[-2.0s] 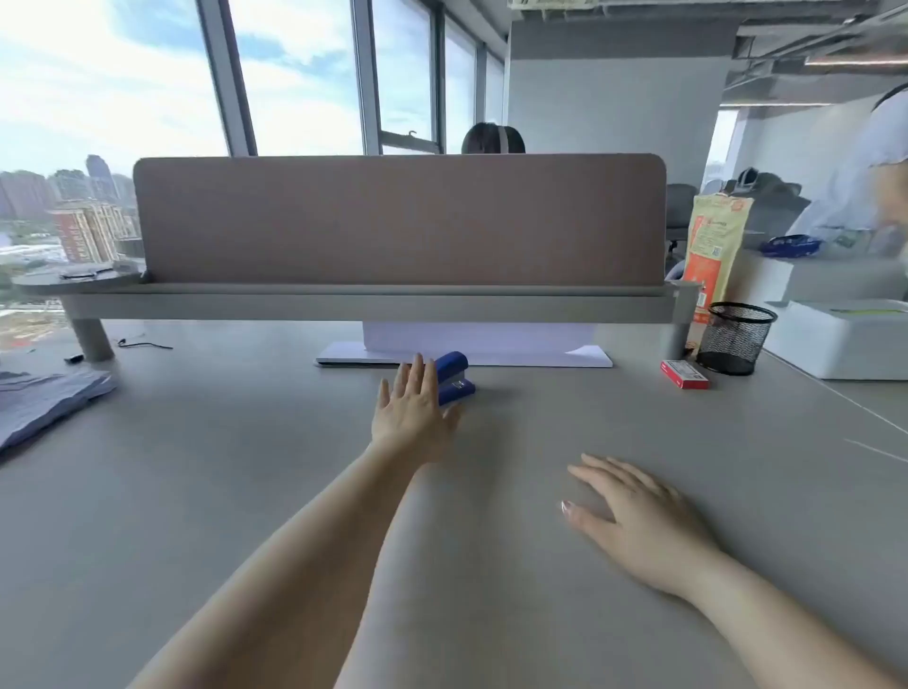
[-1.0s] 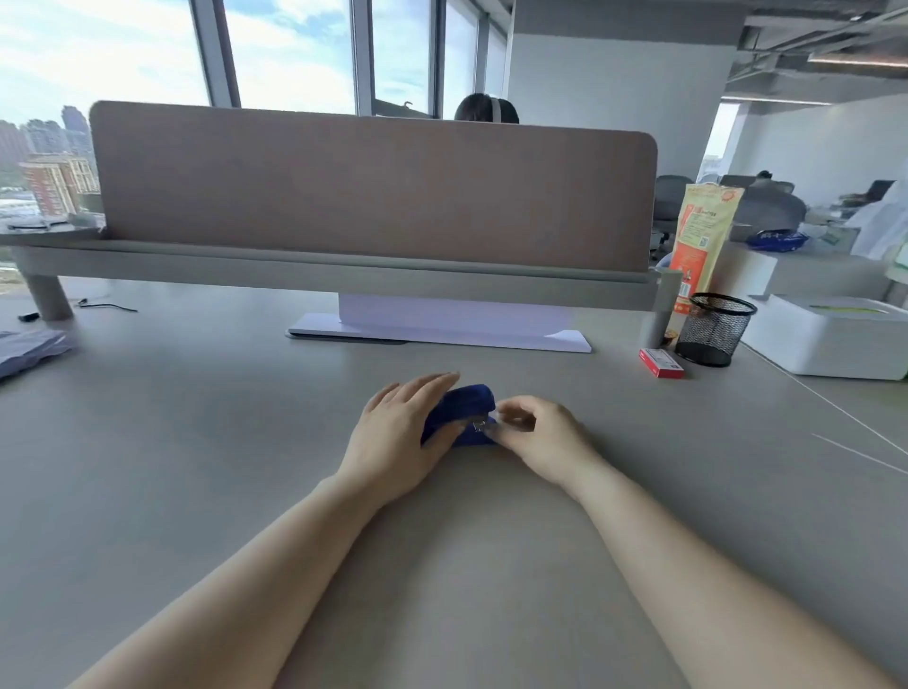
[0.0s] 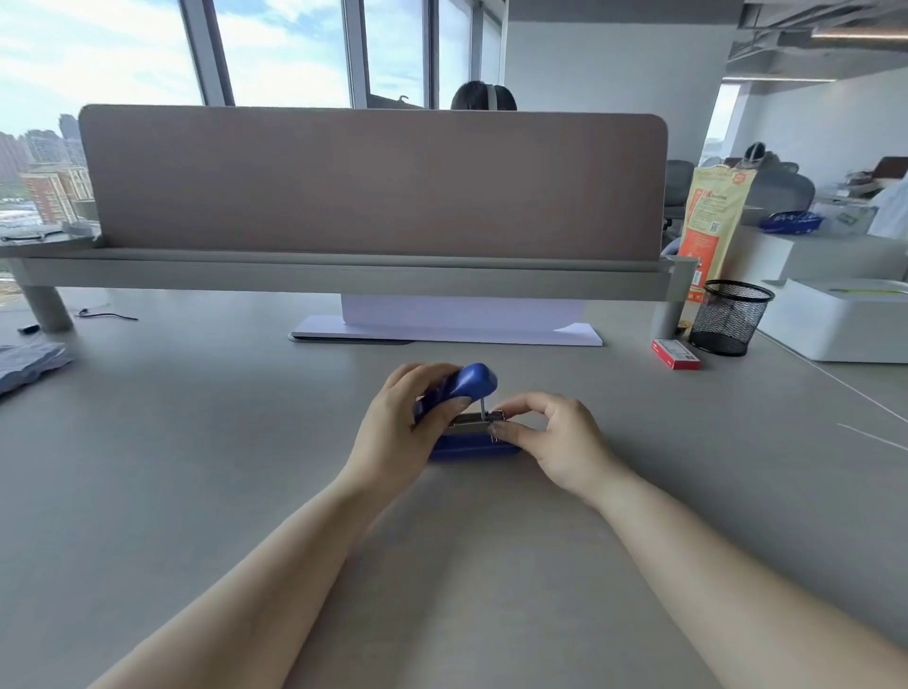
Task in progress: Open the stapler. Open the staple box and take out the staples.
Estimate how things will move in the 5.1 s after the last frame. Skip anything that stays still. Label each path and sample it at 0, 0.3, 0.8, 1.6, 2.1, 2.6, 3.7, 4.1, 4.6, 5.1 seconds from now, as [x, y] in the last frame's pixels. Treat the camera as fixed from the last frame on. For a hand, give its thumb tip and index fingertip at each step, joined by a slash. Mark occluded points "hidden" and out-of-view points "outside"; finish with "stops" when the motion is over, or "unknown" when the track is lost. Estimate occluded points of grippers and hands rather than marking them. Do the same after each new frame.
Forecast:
blue stapler: [465, 423] [476, 408] [474, 401] [460, 418] [465, 417] [441, 415] stops
red and white staple box: [675, 354] [675, 354] [675, 354] [675, 354] [675, 354] [675, 354] [696, 376] [753, 458] [756, 460] [739, 460]
left hand: [461, 397]/[465, 374] [449, 400]/[455, 361] [422, 395]/[410, 369] [390, 403]/[362, 375] [393, 414]/[357, 398] [624, 441]/[624, 396] [696, 443]/[655, 398] [699, 466]/[666, 416] [718, 470]/[701, 412] [715, 468]/[702, 417]
right hand: [486, 424]/[490, 418] [514, 410]/[519, 399] [531, 403]/[535, 393] [537, 417]/[534, 413] [539, 412]/[543, 393] [712, 429]/[714, 403] [696, 398]/[693, 376] [759, 478]/[757, 473] [750, 479]/[772, 449] [749, 479]/[766, 436]

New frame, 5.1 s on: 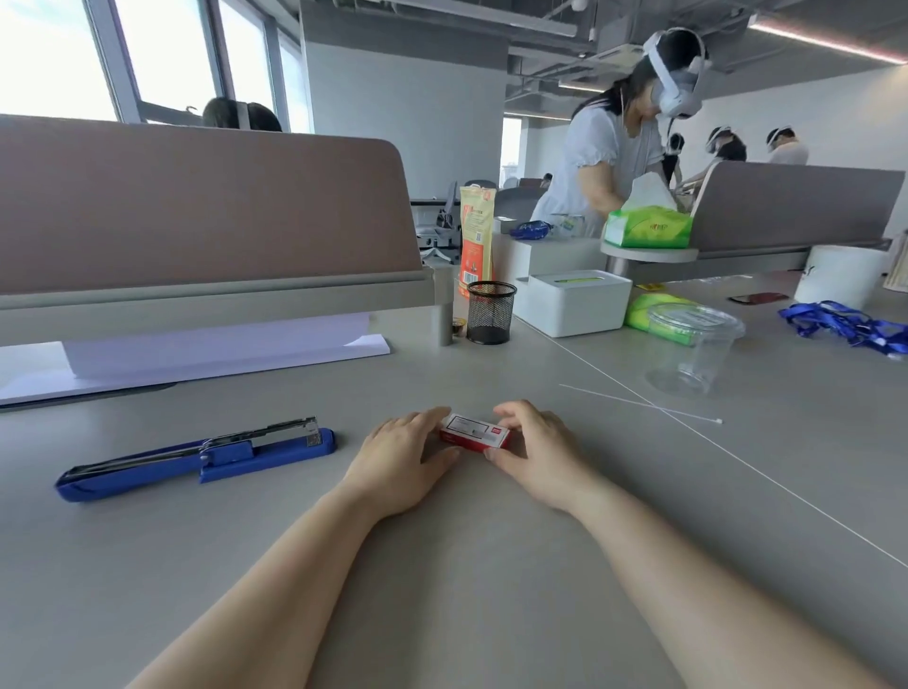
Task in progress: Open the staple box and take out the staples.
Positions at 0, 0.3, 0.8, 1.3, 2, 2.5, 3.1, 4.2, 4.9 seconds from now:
red and white staple box: [472, 433] [469, 440] [463, 443] [459, 442] [458, 441] [457, 443] [459, 443] [452, 444] [455, 407]
left hand: [458, 445]/[450, 403] [468, 451]/[462, 398] [456, 454]/[450, 417] [455, 458]/[449, 421] [456, 457]/[450, 420] [457, 457]/[450, 420] [456, 451]/[447, 418] [456, 451]/[441, 428] [456, 408]/[441, 395]
right hand: [485, 447]/[498, 408] [488, 456]/[499, 413] [516, 461]/[511, 421] [502, 447]/[497, 424] [504, 441]/[494, 422] [500, 440]/[495, 423] [518, 417]/[515, 409] [511, 420]/[506, 424] [521, 410]/[519, 413]

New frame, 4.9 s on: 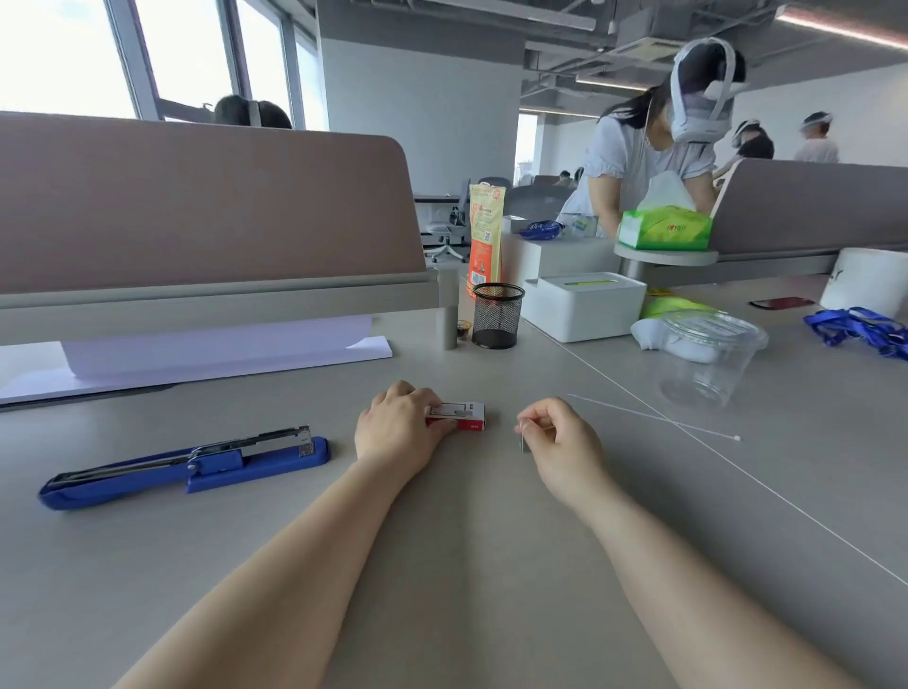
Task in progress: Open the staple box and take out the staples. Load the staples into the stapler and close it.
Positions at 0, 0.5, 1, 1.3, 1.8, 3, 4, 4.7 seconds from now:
silver strip of staples: [522, 439] [478, 442] [407, 434] [363, 428] [291, 419] [268, 450] hidden hidden
left hand: [456, 416]/[442, 402] [397, 456]/[385, 416] [174, 469]/[170, 427] [174, 471]/[180, 436] [170, 473]/[176, 450] [172, 476]/[178, 450] [159, 470]/[147, 434] [130, 450]/[24, 377]
right hand: [523, 421]/[521, 425] [474, 423]/[471, 429] [290, 414]/[285, 413] [296, 410]/[285, 405] [279, 425]/[271, 404] [249, 459]/[239, 440] [286, 443]/[278, 427] [295, 444]/[295, 441]

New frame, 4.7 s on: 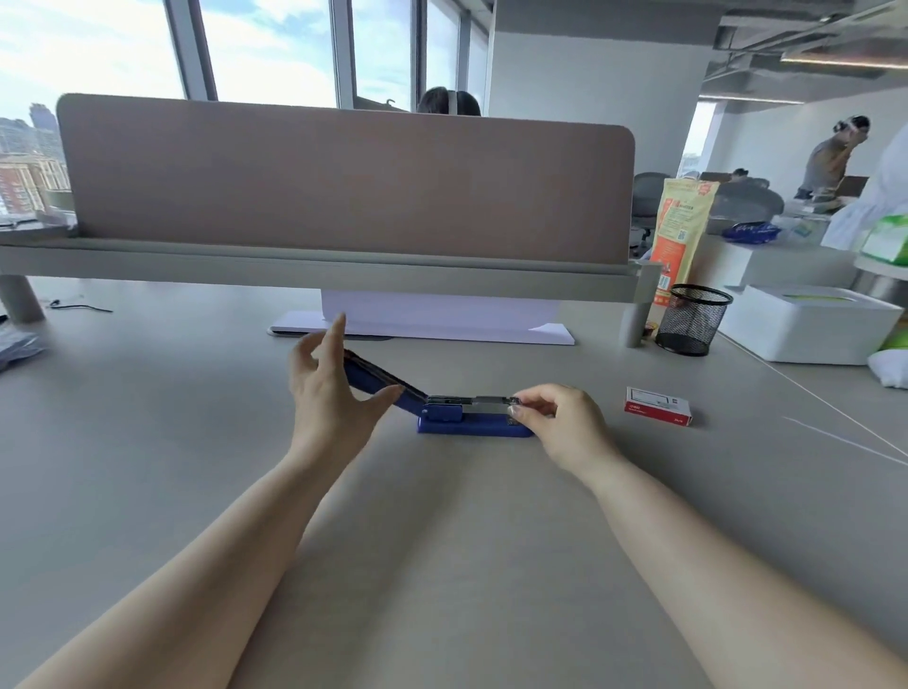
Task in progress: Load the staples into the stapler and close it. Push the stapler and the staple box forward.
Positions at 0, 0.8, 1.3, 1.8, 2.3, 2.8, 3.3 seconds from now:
blue stapler: [437, 408] [486, 407] [489, 409] [488, 412] [491, 408] [496, 385] [492, 348]
red and white staple box: [657, 406] [657, 406] [657, 406] [657, 406] [649, 401] [633, 397] [559, 360]
left hand: [398, 382]/[343, 311] [484, 413]/[475, 363] [492, 426]/[485, 376] [498, 445]/[491, 383] [511, 445]/[480, 373] [522, 418]/[487, 357] [509, 370]/[484, 326]
right hand: [511, 406]/[509, 404] [557, 362]/[534, 355] [553, 406]/[515, 382] [552, 407]/[516, 386] [655, 406]/[655, 384] [627, 409]/[624, 406] [562, 373]/[555, 374]

